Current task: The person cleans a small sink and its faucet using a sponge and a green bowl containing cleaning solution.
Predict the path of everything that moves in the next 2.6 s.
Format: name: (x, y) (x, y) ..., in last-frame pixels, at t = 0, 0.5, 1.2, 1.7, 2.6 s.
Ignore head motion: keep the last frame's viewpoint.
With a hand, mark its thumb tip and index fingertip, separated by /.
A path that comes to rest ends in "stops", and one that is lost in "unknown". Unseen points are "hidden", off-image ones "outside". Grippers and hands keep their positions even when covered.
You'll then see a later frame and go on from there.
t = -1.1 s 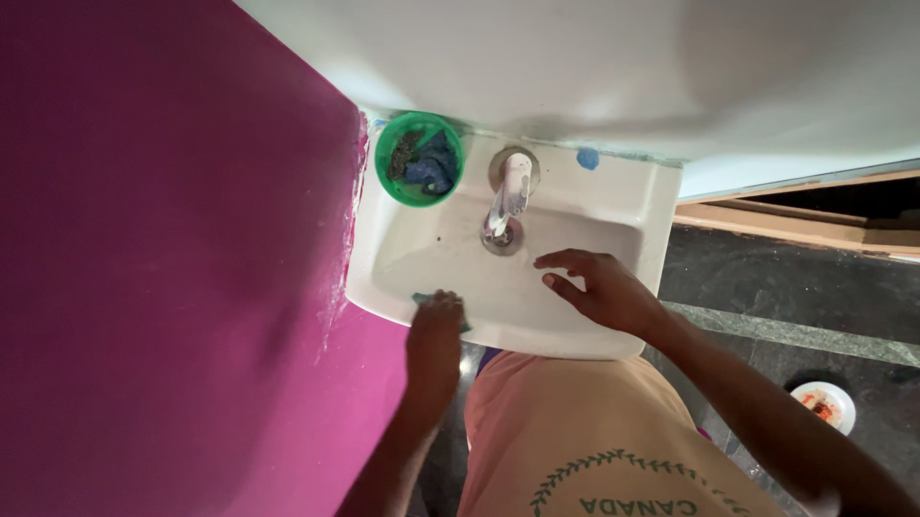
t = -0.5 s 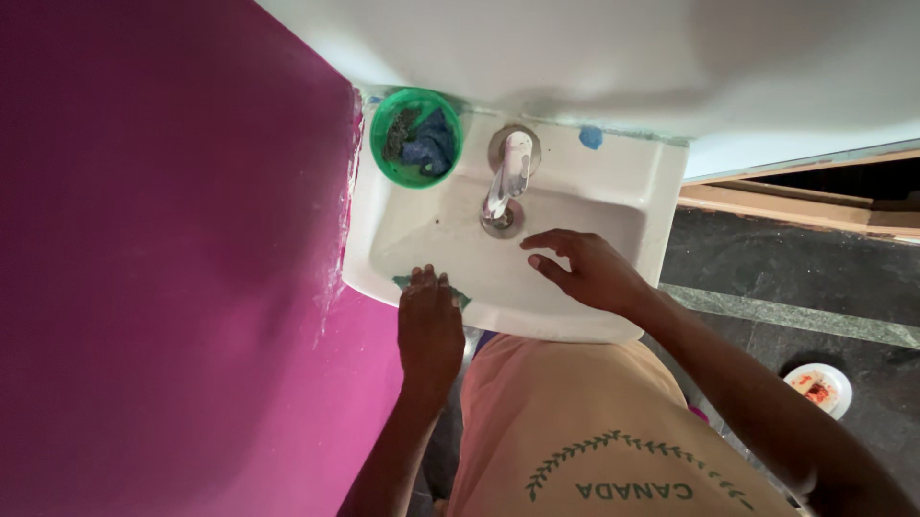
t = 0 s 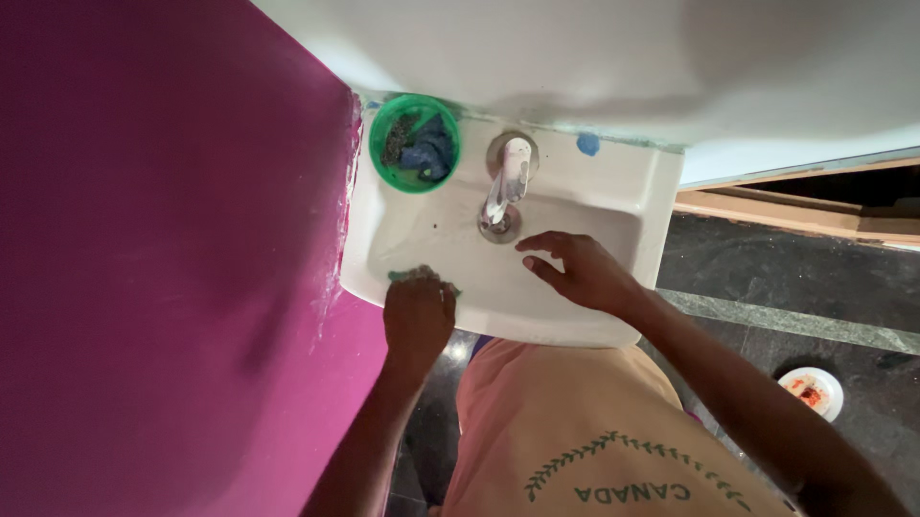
green scrub sponge: (423, 283) (433, 267) (438, 222) (441, 213) (424, 217)
left hand: (448, 286)/(434, 278) (479, 271)/(448, 278) (493, 239)/(453, 207) (484, 237)/(462, 204) (444, 233)/(445, 210)
right hand: (526, 262)/(518, 244) (525, 260)/(515, 244) (526, 261)/(517, 245) (527, 261)/(516, 245) (445, 256)/(428, 240)

